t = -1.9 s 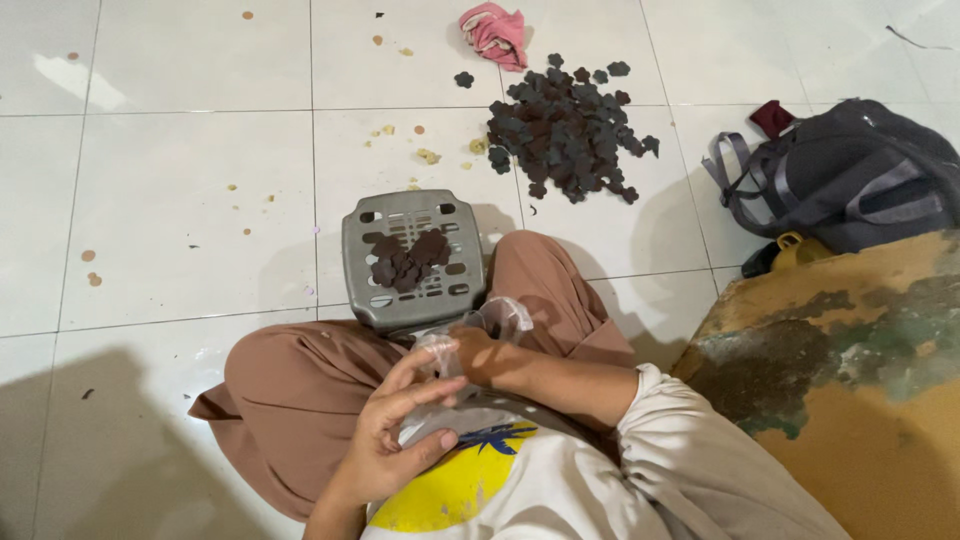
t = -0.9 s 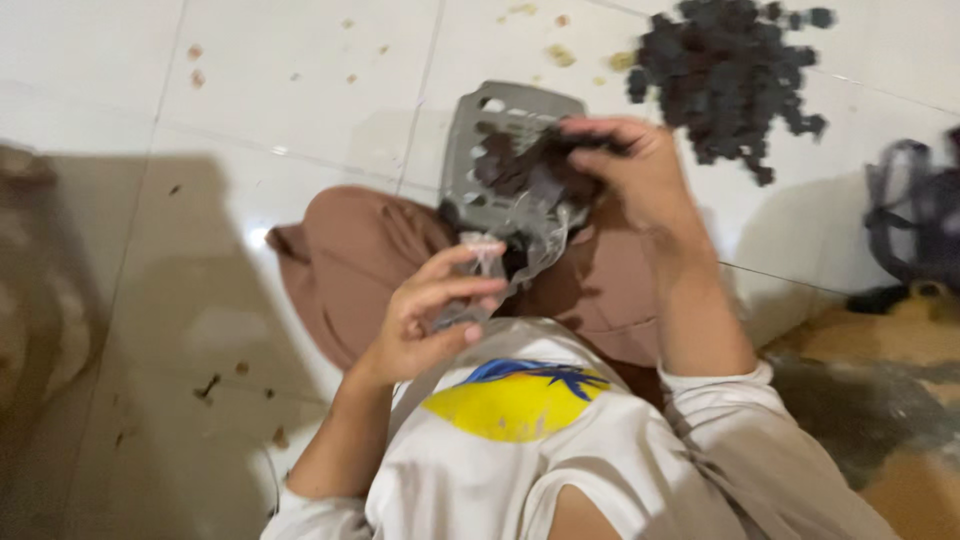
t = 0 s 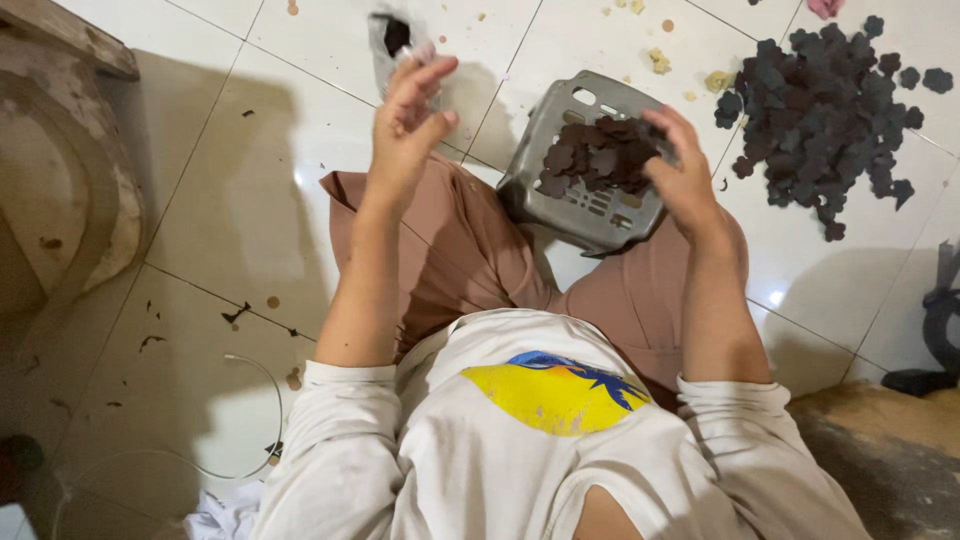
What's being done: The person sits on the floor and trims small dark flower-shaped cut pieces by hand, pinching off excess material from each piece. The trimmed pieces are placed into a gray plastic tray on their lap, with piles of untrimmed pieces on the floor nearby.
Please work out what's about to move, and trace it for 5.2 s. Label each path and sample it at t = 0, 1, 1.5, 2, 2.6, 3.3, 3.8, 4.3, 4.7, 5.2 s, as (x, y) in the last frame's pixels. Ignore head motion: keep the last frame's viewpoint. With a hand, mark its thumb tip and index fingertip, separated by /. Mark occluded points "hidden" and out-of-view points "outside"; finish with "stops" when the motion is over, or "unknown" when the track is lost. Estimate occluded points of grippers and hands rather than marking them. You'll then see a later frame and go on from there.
clear plastic bag of dark pieces: (399, 51) (413, 3) stops
handful of dark brown flower cutouts: (618, 145) (604, 87) stops
dark flower-shaped cutout: hidden hidden (606, 167) (601, 167) (599, 163) (596, 176) (595, 174) (583, 178) (571, 179) (578, 194)
left hand: (454, 117)/(449, 65) (548, 202)/(547, 148) (579, 185)/(583, 167) (591, 197)/(586, 173) (582, 193)/(583, 175) (578, 193)/(572, 185) (578, 190)/(572, 180) (571, 204)/(567, 192) (562, 203)/(557, 195) (559, 188)/(561, 192)
right hand: (650, 168)/(646, 115) (588, 191)/(592, 171) (606, 192)/(625, 171) (607, 197)/(614, 187) (609, 200)/(615, 193) (593, 202)/(602, 195) (593, 201)/(601, 189) (590, 205)/(596, 201) (579, 206)/(585, 201) (597, 201)/(600, 200)

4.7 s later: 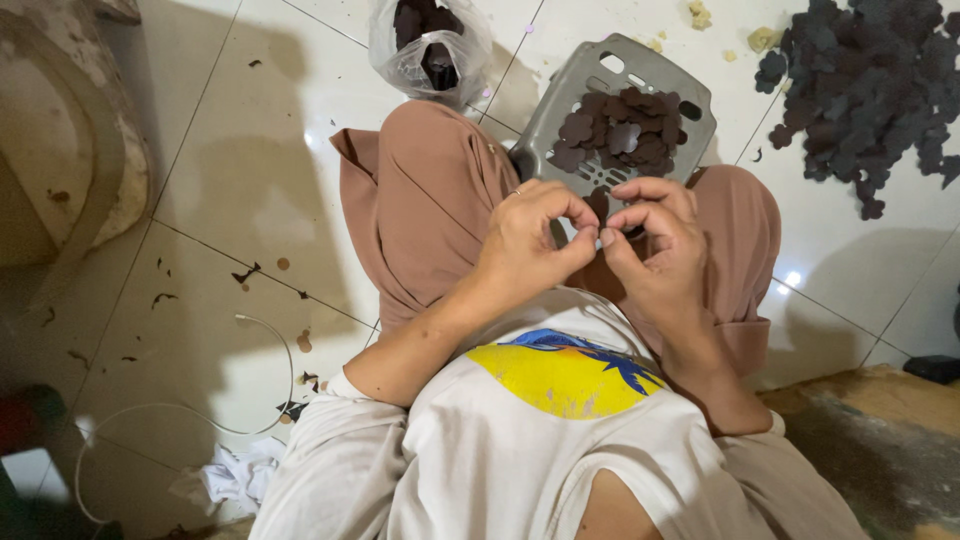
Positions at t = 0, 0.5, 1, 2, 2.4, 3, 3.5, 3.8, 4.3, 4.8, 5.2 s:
dark flower-shaped cutout: hidden hidden hidden hidden (681, 147) (634, 173) (632, 173) (626, 169) (619, 181) (605, 176) (604, 223)
left hand: (589, 233)/(583, 226) (585, 212)/(587, 217) (597, 221)/(594, 219) (594, 210)/(598, 195) (602, 203)/(605, 191) (613, 196)/(610, 183) (612, 197)/(605, 182) (610, 197)/(603, 181) (600, 197)/(594, 194) (593, 207)/(591, 199) (596, 214)/(585, 206)
right hand: (606, 233)/(612, 228) (626, 228)/(628, 228) (621, 219)/(633, 217) (678, 148)/(698, 125) (651, 148)/(668, 142) (632, 202)/(640, 189) (627, 196)/(642, 187) (623, 202)/(641, 185) (619, 201)/(633, 187) (614, 207)/(625, 196) (613, 214)/(626, 209)

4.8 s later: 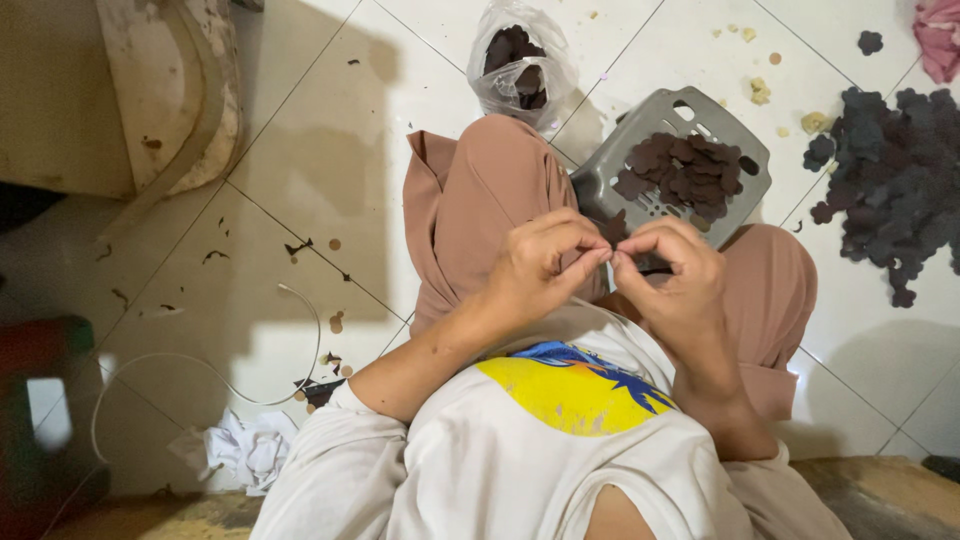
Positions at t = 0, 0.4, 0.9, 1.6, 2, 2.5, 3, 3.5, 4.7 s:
dark flower-shaped cutout: (614, 231) (608, 271) (619, 239) (822, 202) (776, 192) stops
dark flower-shaped cutout: hidden hidden hidden hidden hidden hidden hidden (746, 189) (622, 238)
right hand: (618, 258)/(629, 250) (618, 264)/(629, 261) (641, 253)/(630, 232) (770, 216)/(796, 192) (718, 197)/(730, 181) (729, 194)/(731, 194) (703, 187)/(722, 165) (725, 170)/(732, 175) (625, 256)/(629, 255)

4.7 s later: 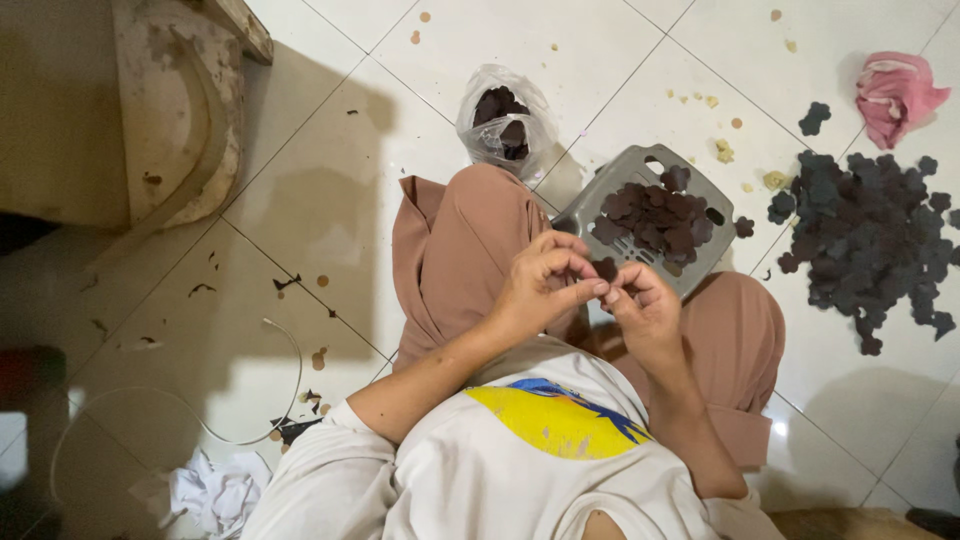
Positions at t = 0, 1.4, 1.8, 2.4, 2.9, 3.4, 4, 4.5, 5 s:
dark flower-shaped cutout: (605, 272) (602, 298) (594, 286) (594, 322) (710, 241) (868, 131) stops
left hand: (596, 287)/(588, 275) (593, 303)/(590, 304) (584, 300)/(580, 295) (575, 322)/(571, 315) (642, 474)/(672, 477) outside (587, 300)/(605, 287) stops
right hand: (608, 289)/(612, 288) (615, 305)/(607, 302) (596, 304)/(604, 294) (604, 318)/(610, 307) (683, 245)/(700, 223) (659, 253)/(672, 234) (646, 264)/(658, 237) (666, 251)/(675, 226) (681, 244)/(693, 227)

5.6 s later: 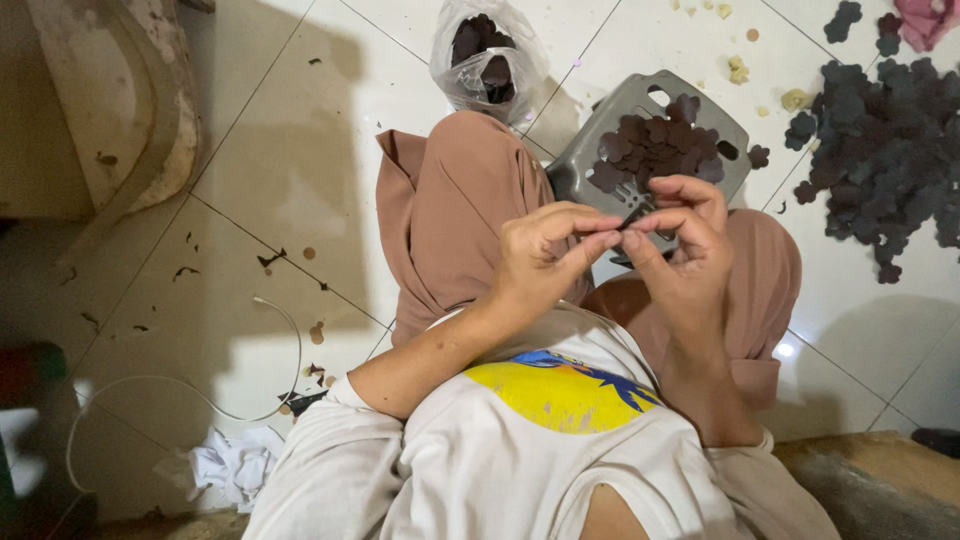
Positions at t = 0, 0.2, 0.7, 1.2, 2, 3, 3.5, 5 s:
dark flower-shaped cutout: (631, 219) (622, 228) (619, 223) (625, 254) (611, 258) (605, 260) (596, 263) hidden
left hand: (609, 237)/(612, 223) (606, 243)/(612, 225) (609, 253)/(606, 242) (608, 268)/(606, 254) (600, 259)/(599, 259) (590, 263)/(586, 263) (586, 267)/(581, 268) (594, 224)/(591, 215)
right hand: (624, 233)/(636, 225) (622, 241)/(634, 230) (621, 251)/(630, 247) (626, 267)/(634, 261) (623, 267)/(628, 263) (630, 262)/(627, 254) (599, 271)/(608, 254) (619, 220)/(618, 215)

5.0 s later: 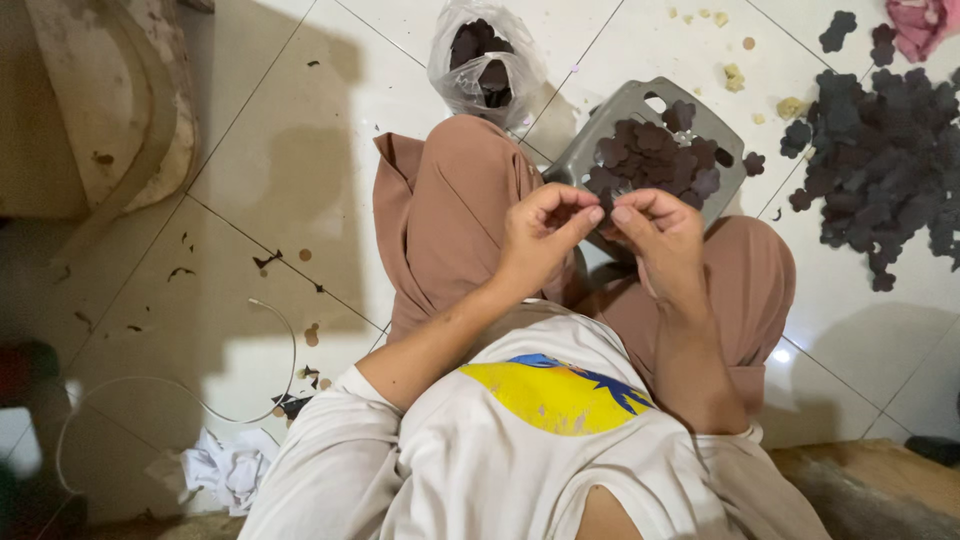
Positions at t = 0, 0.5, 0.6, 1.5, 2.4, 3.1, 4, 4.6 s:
dark flower-shaped cutout: (607, 202) (603, 221) (602, 223) (591, 239) (575, 237) hidden hidden hidden
left hand: (597, 217)/(594, 208) (600, 242)/(594, 231) (600, 247)/(591, 235) (576, 236)/(578, 239) (555, 232)/(554, 233) (565, 234)/(570, 228) (599, 224)/(598, 206) (609, 247)/(601, 225)
right hand: (623, 214)/(621, 208) (617, 240)/(624, 236) (614, 241)/(619, 236) (614, 240)/(607, 236) (600, 253)/(598, 245) (707, 163)/(721, 146) (635, 231)/(621, 227) (634, 240)/(629, 238)

